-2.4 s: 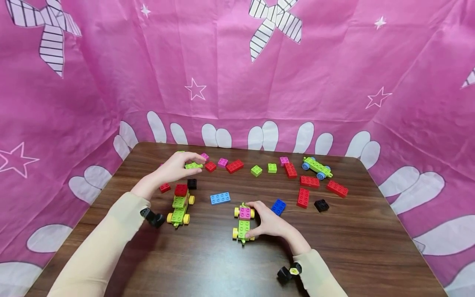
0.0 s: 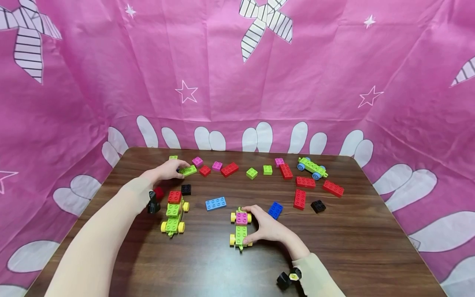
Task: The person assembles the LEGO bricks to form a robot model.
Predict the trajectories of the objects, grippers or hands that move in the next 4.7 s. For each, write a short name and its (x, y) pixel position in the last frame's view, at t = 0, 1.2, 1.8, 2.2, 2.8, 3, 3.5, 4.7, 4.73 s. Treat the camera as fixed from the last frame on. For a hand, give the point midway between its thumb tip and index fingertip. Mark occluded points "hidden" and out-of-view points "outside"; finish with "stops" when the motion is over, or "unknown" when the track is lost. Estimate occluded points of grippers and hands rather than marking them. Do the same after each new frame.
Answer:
long lime green brick: (189, 171) (187, 174) (186, 174) (187, 174) (187, 175) (187, 174) (186, 171) (210, 177) (212, 178)
left hand: (190, 172) (188, 176) (190, 176) (190, 177) (190, 177) (191, 175) (190, 173) (217, 177) (219, 179)

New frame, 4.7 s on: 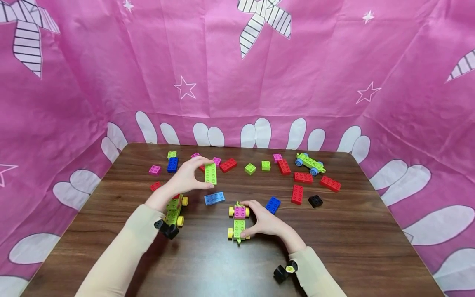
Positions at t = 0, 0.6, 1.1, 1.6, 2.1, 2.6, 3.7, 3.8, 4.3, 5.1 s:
long lime green brick: (211, 173) (232, 194) (237, 204) (239, 209) stops
left hand: (217, 175) (240, 196) (246, 207) (247, 212) stops

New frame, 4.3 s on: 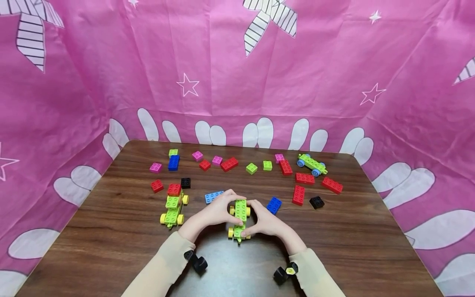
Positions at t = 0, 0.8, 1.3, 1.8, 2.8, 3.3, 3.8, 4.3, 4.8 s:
left hand: (249, 213) (250, 213) (250, 214) (249, 214) (238, 200) (203, 178) (170, 170) (162, 178) (160, 184)
right hand: (246, 221) (246, 220) (245, 221) (245, 221) (246, 220) (246, 220) (246, 217) (245, 214) (248, 211)

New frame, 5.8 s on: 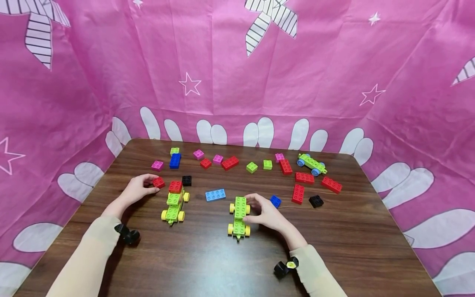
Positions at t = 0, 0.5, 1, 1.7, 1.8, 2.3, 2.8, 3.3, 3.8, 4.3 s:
small square red brick: (159, 182) (164, 170) (191, 171) (230, 187) (234, 189) (241, 195) stops
left hand: (160, 184) (167, 171) (194, 172) (234, 188) (238, 190) (245, 197) (245, 201) stops

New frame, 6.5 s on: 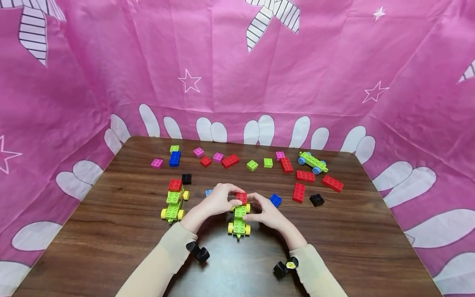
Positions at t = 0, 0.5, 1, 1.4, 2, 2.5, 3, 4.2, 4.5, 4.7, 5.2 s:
lime green toy car base with yellow wheels: (240, 221) (240, 221) (239, 221) (240, 222) (240, 222) (240, 222) (240, 221) (254, 191) (257, 185) stops
long lime green brick: (240, 210) (241, 210) (240, 209) (240, 211) (241, 210) (241, 210) (241, 210) (255, 181) (259, 175) stops
small square red brick: (242, 198) (242, 198) (242, 199) (241, 198) (241, 199) (241, 199) (242, 198) (258, 171) (262, 166) stops
left hand: (247, 200) (247, 200) (248, 199) (247, 201) (244, 208) (243, 210) (244, 209) (247, 184) (242, 186) (238, 187) (231, 192)
right hand: (248, 210) (248, 210) (248, 210) (248, 209) (248, 207) (244, 207) (244, 208) (260, 177) (264, 171) stops

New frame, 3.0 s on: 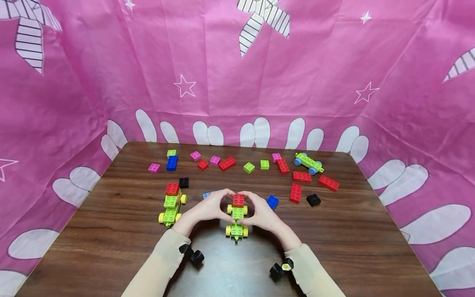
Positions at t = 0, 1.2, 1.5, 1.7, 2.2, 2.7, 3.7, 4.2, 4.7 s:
lime green toy car base with yellow wheels: (237, 223) (250, 192) (253, 186) stops
long lime green brick: (237, 211) (252, 182) (255, 176) stops
small square red brick: (238, 200) (254, 173) (258, 167) stops
light blue flat brick: (206, 195) (206, 195) (206, 195) (206, 195) (206, 195) (206, 195) (209, 196) (210, 194) (217, 198)
left hand: (241, 210) (243, 186) (238, 188) (235, 189) (227, 194) (223, 195) (218, 197) (217, 196) (223, 201)
right hand: (241, 209) (256, 179) (260, 173) (262, 172) (262, 173) (261, 175) (261, 173) (261, 175) (248, 189)

